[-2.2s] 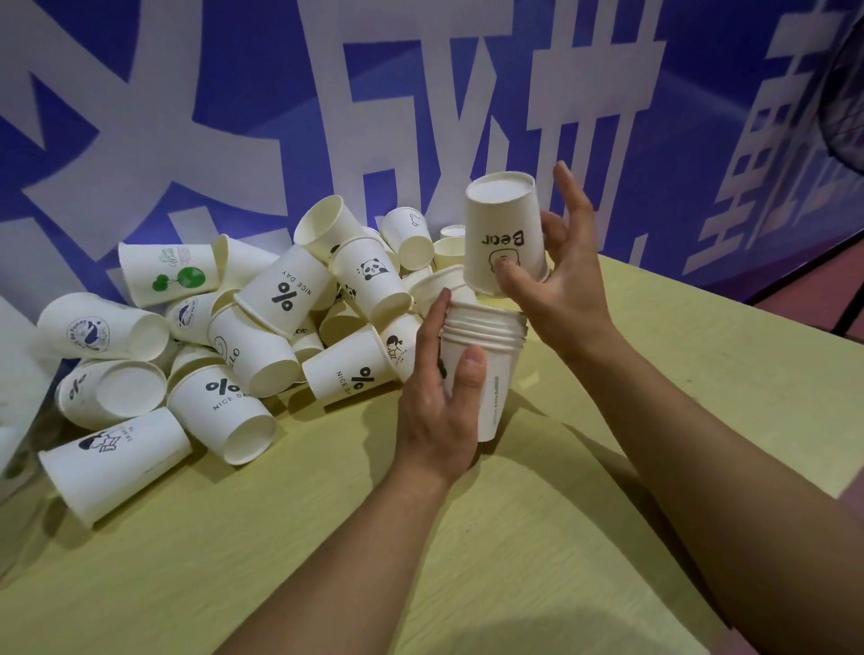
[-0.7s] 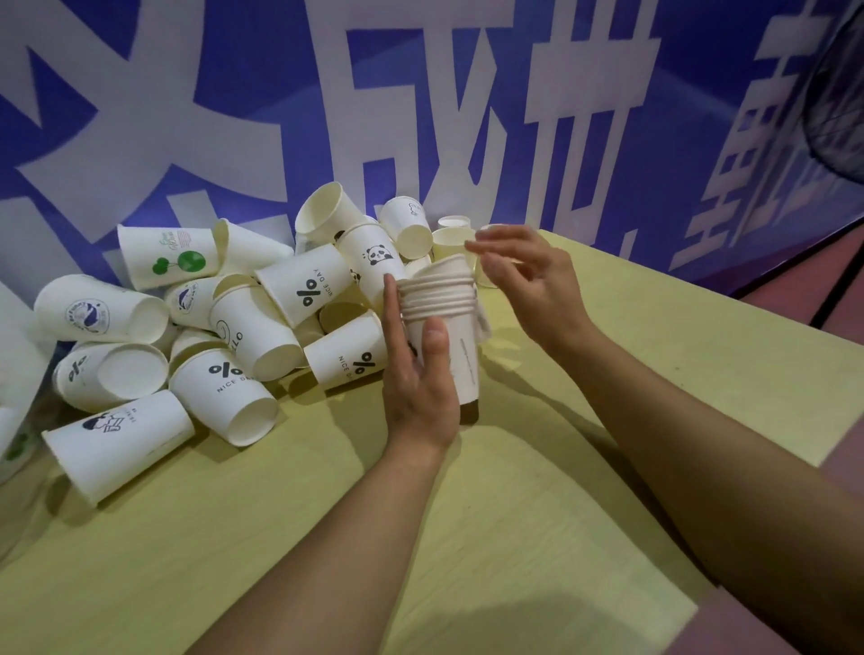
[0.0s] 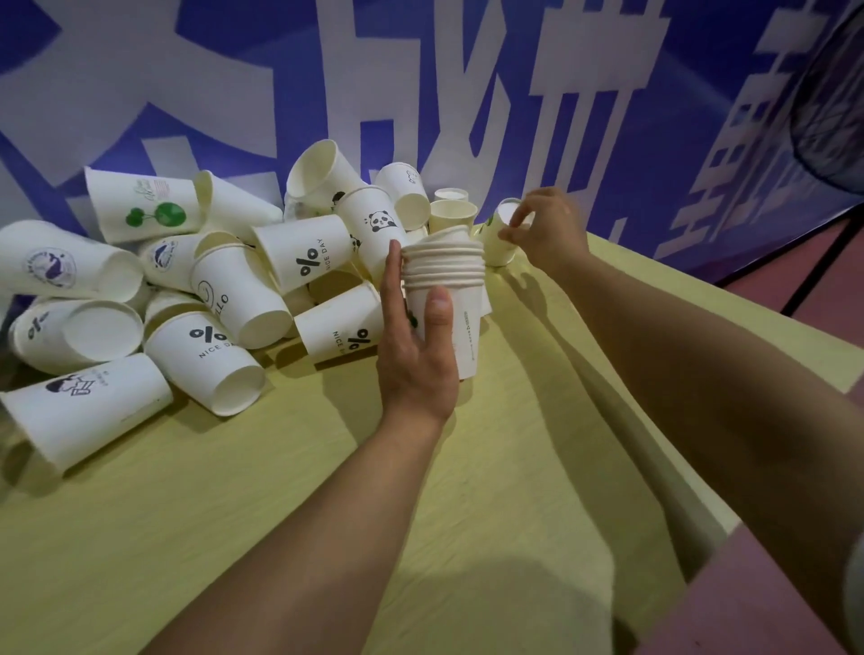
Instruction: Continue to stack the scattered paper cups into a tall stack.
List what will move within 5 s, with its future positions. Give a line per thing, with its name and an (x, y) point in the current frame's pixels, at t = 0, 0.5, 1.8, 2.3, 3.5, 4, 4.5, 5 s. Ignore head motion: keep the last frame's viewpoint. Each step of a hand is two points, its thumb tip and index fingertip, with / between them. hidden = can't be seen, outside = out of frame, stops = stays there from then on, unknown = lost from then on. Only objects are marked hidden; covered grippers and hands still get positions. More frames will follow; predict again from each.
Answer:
stack of white paper cups: (447, 308) (482, 321) (431, 303) (455, 307) (461, 307) (449, 301) stops
paper cup with green print: (504, 232) (535, 184) hidden hidden hidden hidden hidden hidden
paper cup with blue whale logo: (454, 236) (454, 236) (466, 268) (519, 225) (465, 238) hidden hidden hidden
smiley HELLO paper cup: (452, 216) (452, 216) (452, 216) (452, 216) (452, 216) (452, 216) (452, 216) (475, 211)
left hand: (443, 283)/(399, 232) (476, 298)/(445, 233) (423, 286)/(373, 242) (449, 291)/(406, 238) (460, 290)/(422, 237) (441, 287)/(395, 239) stops
right hand: (503, 227)/(512, 221) (540, 215)/(574, 167) (442, 291)/(479, 222) (499, 236)/(554, 176) (502, 229)/(491, 233) (452, 241)/(486, 194) (456, 230)/(483, 200) (463, 214)/(495, 186)

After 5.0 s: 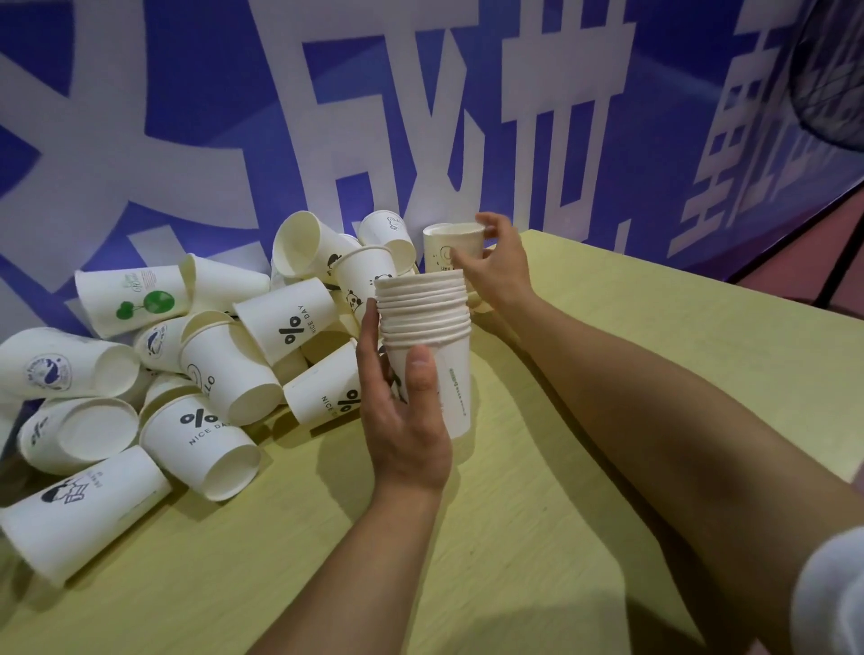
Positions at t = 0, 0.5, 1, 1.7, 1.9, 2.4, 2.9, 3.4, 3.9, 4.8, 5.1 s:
stack of white paper cups: (429, 354) (440, 359) (426, 347) (417, 343) (422, 343) (441, 347) (465, 351) (420, 344) (409, 339) (450, 416) (228, 528)
smiley HELLO paper cup: (454, 251) (451, 204) (409, 268) hidden hidden hidden hidden hidden hidden hidden hidden
paper cup with panda print: (365, 277) (365, 277) (365, 277) (516, 336) (523, 322) (527, 273) (468, 255) hidden hidden hidden hidden
left hand: (419, 346)/(374, 297) (432, 349)/(388, 295) (416, 348)/(371, 298) (410, 350)/(366, 303) (414, 350)/(372, 301) (432, 348)/(388, 299) (460, 346)/(417, 296) (411, 347)/(369, 299) (404, 350)/(363, 306) (441, 418)/(382, 325) (217, 541)/(161, 428)
right hand: (448, 251)/(477, 218) (456, 198)/(485, 145) (461, 240)/(434, 236) (470, 317)/(480, 307) (492, 303)/(504, 262) (501, 279)/(540, 225) (493, 242)/(491, 230) (454, 278)/(458, 237) (443, 250)/(449, 235) (413, 277)/(431, 105) (199, 354)/(236, 277)

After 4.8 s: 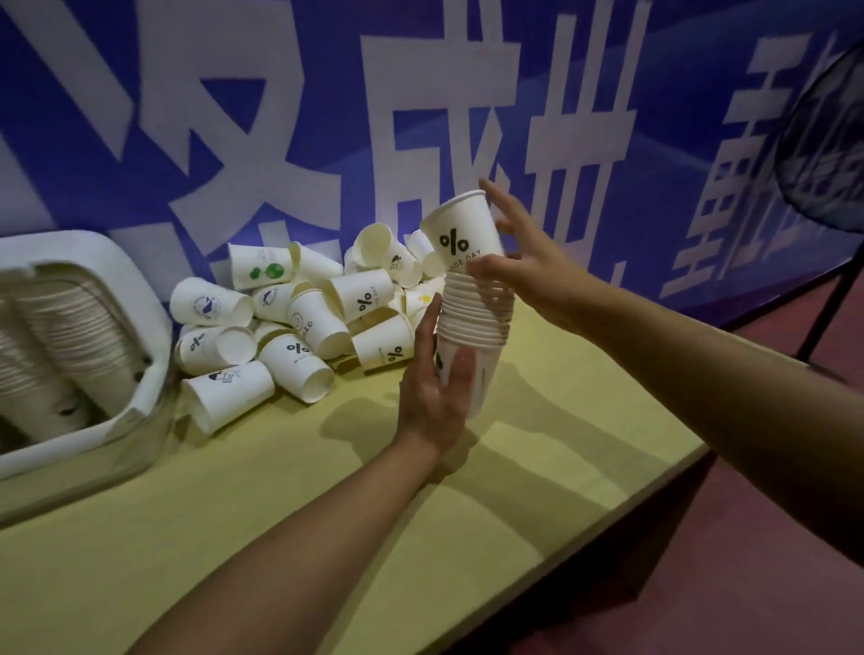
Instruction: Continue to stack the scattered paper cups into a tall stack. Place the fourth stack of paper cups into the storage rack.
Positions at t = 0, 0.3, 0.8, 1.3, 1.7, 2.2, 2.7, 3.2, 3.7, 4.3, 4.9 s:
stack of white paper cups: (473, 338) (363, 372) (324, 390) (319, 400) (130, 461) outside outside outside outside stops
paper cup with percent sign: (463, 234) (309, 304) hidden hidden hidden hidden hidden hidden hidden hidden hidden
paper cup with girl print: (229, 396) (229, 396) (229, 396) (229, 396) (229, 396) (229, 396) (229, 396) (229, 396) (218, 397) (233, 375) (191, 460)
left hand: (468, 338)/(442, 289) (355, 377)/(321, 327) (324, 371)/(259, 332) (326, 376)/(267, 338) (117, 433)/(3, 399) outside outside outside (231, 477)/(239, 457) (166, 427)/(149, 398) (202, 441)/(159, 388)
right hand: (462, 266)/(481, 180) (358, 287)/(372, 254) (327, 335)/(325, 309) (324, 347)/(320, 321) (127, 396)/(129, 350) (51, 501)/(32, 498) (52, 502)/(28, 504) (84, 451)/(55, 449) (232, 424)/(201, 371) (202, 370)/(235, 325) (272, 390)/(277, 357)

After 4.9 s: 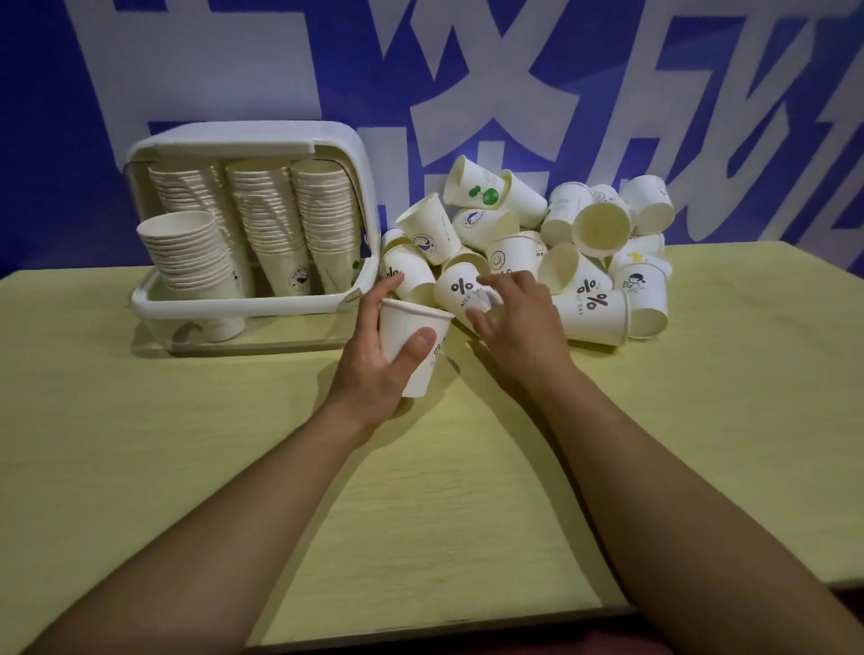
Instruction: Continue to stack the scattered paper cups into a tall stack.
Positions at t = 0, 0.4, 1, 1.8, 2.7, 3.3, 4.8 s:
paper cup with girl print: (410, 346) (414, 353) (424, 364) (480, 375) (633, 335) (626, 334) (607, 319)
paper cup with percent sign: (466, 293) (469, 316) (449, 279) hidden hidden hidden hidden
paper cup with percent sign: (591, 317) (591, 317) (591, 317) (616, 306) (652, 276) hidden hidden
paper cup with girl print: (641, 297) (641, 297) (641, 297) (641, 297) (641, 297) (725, 317) hidden
left hand: (433, 331)/(405, 273) (436, 339)/(414, 281) (452, 355)/(409, 262) (505, 372)/(489, 307) (644, 303)/(615, 250) (634, 297)/(622, 275) (611, 283)/(585, 250)
right hand: (472, 307)/(482, 277) (461, 352)/(472, 277) (441, 297)/(472, 228) (581, 319)/(624, 246) (688, 274)/(678, 252) (721, 305)/(744, 303) (656, 194)/(674, 184)

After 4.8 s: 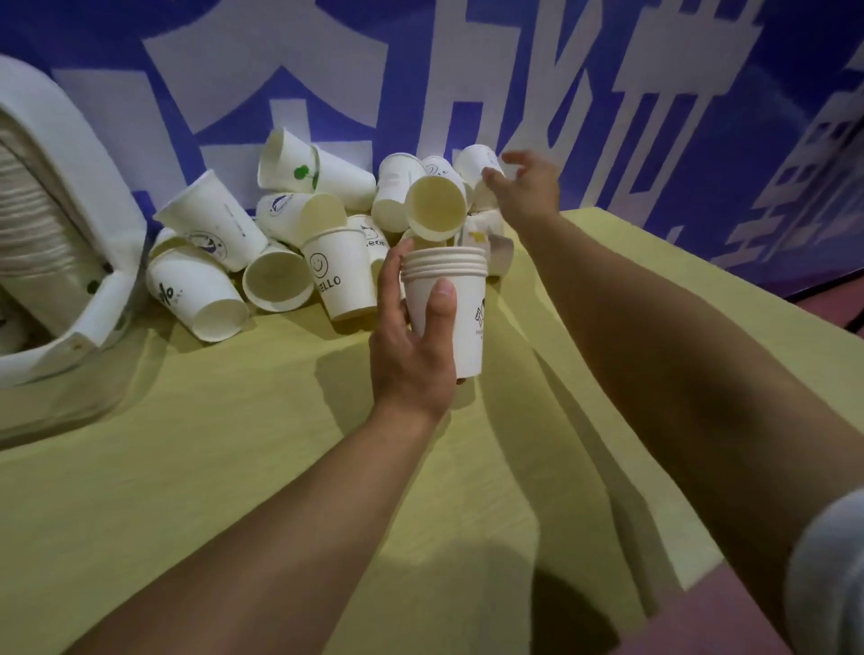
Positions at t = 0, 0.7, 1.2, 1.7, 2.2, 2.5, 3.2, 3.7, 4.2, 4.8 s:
paper cup with girl print: (450, 321) (464, 328) (446, 319) (436, 316) (438, 317) (439, 317) (491, 342) (439, 316) (436, 317) (471, 328)
paper cup with small line drawing: (479, 174) (495, 188) (435, 240) hidden hidden hidden hidden hidden hidden hidden
paper cup with yellow star: (483, 246) (483, 246) (483, 246) (483, 246) (484, 272) (484, 277) (508, 214) hidden hidden hidden
paper cup with girl print: (436, 208) (436, 208) (436, 208) (436, 208) (436, 208) (436, 208) (436, 208) (436, 208) (479, 234) (521, 186)
left hand: (446, 277)/(412, 236) (469, 287)/(436, 235) (446, 277)/(391, 225) (425, 281)/(390, 248) (424, 279)/(389, 247) (426, 279)/(391, 244) (510, 306)/(479, 242) (442, 279)/(384, 230) (436, 275)/(386, 233) (478, 291)/(437, 225)
right hand: (485, 163)/(502, 151) (519, 218)/(560, 151) (483, 249)/(464, 223) (486, 292)/(499, 233) (481, 284)/(488, 220) (477, 297)/(484, 242) (522, 202)/(551, 166) (476, 240)/(482, 208) (468, 242)/(517, 201) (521, 169)/(573, 131)

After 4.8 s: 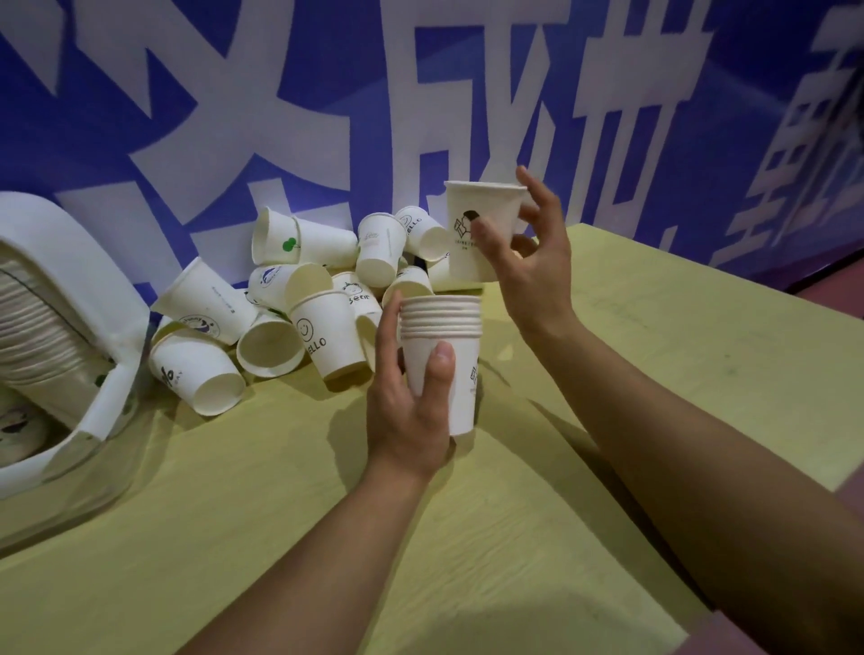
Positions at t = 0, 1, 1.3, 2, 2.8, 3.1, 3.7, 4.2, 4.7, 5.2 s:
paper cup with girl print: (444, 378) (400, 360) (401, 358) (436, 371) (455, 379) (432, 366) (429, 364) (464, 382) (475, 388) (440, 363)
paper cup with blue whale logo: (452, 274) (452, 274) (431, 268) (493, 265) hidden hidden hidden hidden hidden hidden
white paper cup with small print: (379, 249) (379, 249) (379, 249) (379, 249) (379, 249) (379, 249) (501, 275) (496, 248) (481, 284) hidden
left hand: (445, 343)/(400, 284) (392, 330)/(332, 293) (391, 331)/(338, 297) (435, 341)/(387, 287) (459, 350)/(414, 288) (430, 339)/(384, 288) (427, 338)/(380, 289) (470, 352)/(426, 281) (480, 363)/(439, 287) (436, 338)/(393, 287)
right hand: (477, 217)/(523, 173) (453, 289)/(463, 238) (454, 290)/(459, 233) (484, 279)/(526, 219) (470, 271)/(478, 223) (490, 272)/(483, 247) (491, 293)/(508, 254) (525, 228)/(513, 182) (477, 274)/(452, 265) (528, 255)/(530, 220)

